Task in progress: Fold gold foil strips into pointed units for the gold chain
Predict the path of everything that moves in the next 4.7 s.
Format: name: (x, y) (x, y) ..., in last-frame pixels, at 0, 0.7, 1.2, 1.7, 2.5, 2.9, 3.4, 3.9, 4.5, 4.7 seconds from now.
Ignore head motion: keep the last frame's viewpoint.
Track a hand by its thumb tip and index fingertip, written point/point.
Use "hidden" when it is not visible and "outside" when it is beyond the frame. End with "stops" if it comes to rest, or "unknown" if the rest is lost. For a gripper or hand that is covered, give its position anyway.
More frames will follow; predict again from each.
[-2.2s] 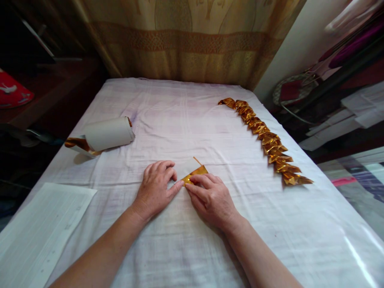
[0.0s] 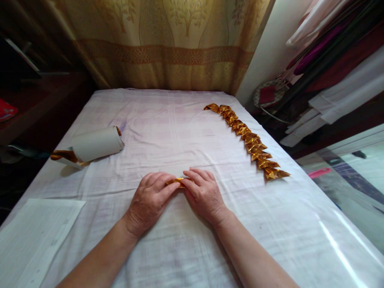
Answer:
gold foil strip with white backing: (177, 181) (172, 178) stops

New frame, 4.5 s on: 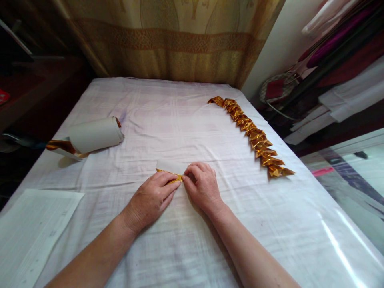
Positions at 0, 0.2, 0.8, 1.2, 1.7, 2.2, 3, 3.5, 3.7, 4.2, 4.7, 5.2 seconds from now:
gold foil strip with white backing: (172, 170) (172, 171) (171, 172) (172, 172) (172, 172) (173, 173) (171, 178) (172, 180) (172, 180) (172, 180) (172, 174) (172, 173)
left hand: (176, 189)/(183, 184) (174, 190)/(182, 186) (171, 191)/(178, 190) (172, 192)/(178, 189) (173, 192)/(176, 190) (173, 192)/(176, 190) (161, 181)/(165, 174) (166, 185)/(166, 178) (168, 185)/(166, 179) (164, 182)/(165, 181) (163, 177)/(163, 175) (162, 175)/(163, 171)
right hand: (184, 176)/(185, 177) (186, 175)/(184, 177) (184, 176)/(184, 177) (185, 175)/(183, 176) (187, 174)/(185, 174) (190, 176)/(184, 177) (181, 187)/(176, 177) (179, 187)/(175, 177) (180, 183)/(176, 177) (181, 180)/(178, 179) (183, 172)/(182, 174) (184, 170)/(183, 174)

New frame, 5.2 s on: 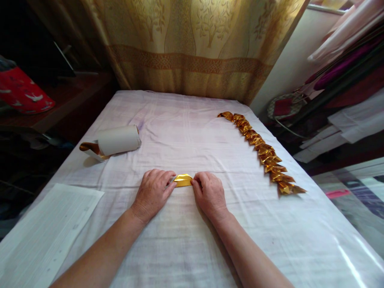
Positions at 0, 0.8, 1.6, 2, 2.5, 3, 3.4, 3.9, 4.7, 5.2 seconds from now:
gold foil strip with white backing: (183, 180) (182, 180) (184, 180) (183, 181) (185, 189) (184, 184) (181, 183) (183, 184) stops
left hand: (174, 182)/(175, 178) (175, 182)/(177, 180) (176, 205)/(179, 183) (175, 189)/(175, 184) (175, 187)/(178, 184) (182, 195)/(185, 190) (175, 189)/(178, 188) (174, 195)/(183, 189) (178, 207)/(185, 198) (177, 208)/(185, 201)
right hand: (194, 179)/(194, 183) (184, 195)/(185, 176) (189, 194)/(190, 175) (190, 194)/(191, 176) (195, 191)/(192, 190) (189, 194)/(186, 193) (197, 191)/(190, 188) (186, 198)/(185, 201) (191, 195)/(191, 197) (189, 191)/(191, 194)

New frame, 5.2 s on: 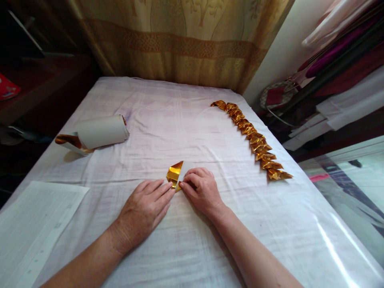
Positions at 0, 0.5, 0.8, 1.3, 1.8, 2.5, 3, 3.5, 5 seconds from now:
left hand: (169, 200)/(177, 192) (169, 200)/(179, 190) (170, 200)/(179, 193) (169, 200)/(179, 193) (168, 201)/(177, 195) (162, 191)/(166, 180) (166, 190)/(168, 177) (170, 195)/(172, 187) (173, 184)/(169, 189)
right hand: (181, 182)/(184, 185) (181, 182)/(184, 185) (181, 182)/(184, 185) (180, 182)/(183, 183) (193, 176)/(185, 177) (198, 176)/(188, 174) (185, 192)/(179, 185) (181, 191)/(179, 184) (182, 187)/(180, 184)

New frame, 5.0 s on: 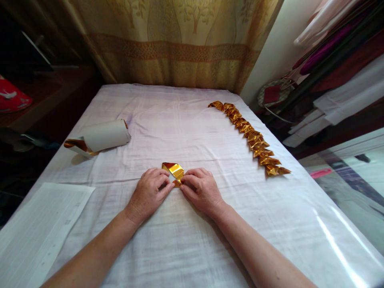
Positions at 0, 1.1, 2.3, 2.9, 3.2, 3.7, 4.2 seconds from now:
left hand: (173, 182)/(169, 187) (171, 184)/(169, 186) (162, 180)/(165, 179) (164, 181)/(166, 180) (163, 180)/(166, 180) (166, 184)/(169, 180) (168, 187)/(172, 180)
right hand: (182, 185)/(180, 182) (182, 184)/(181, 183) (188, 177)/(182, 179) (170, 197)/(167, 188) (176, 198)/(174, 198) (190, 188)/(185, 186) (188, 189)/(182, 186)

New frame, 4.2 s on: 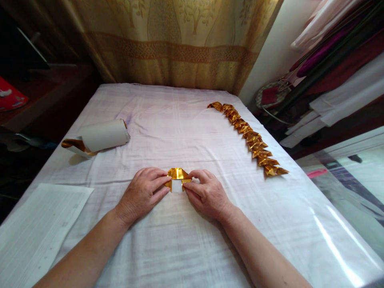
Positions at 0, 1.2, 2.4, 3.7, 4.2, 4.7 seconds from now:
left hand: (168, 187)/(172, 180) (173, 190)/(174, 186) (167, 182)/(165, 182) (165, 184)/(173, 178) (164, 187)/(174, 178) (171, 196)/(178, 178)
right hand: (188, 189)/(183, 187) (182, 191)/(180, 189) (185, 181)/(182, 180) (174, 193)/(171, 174) (181, 193)/(181, 173) (181, 193)/(182, 172)

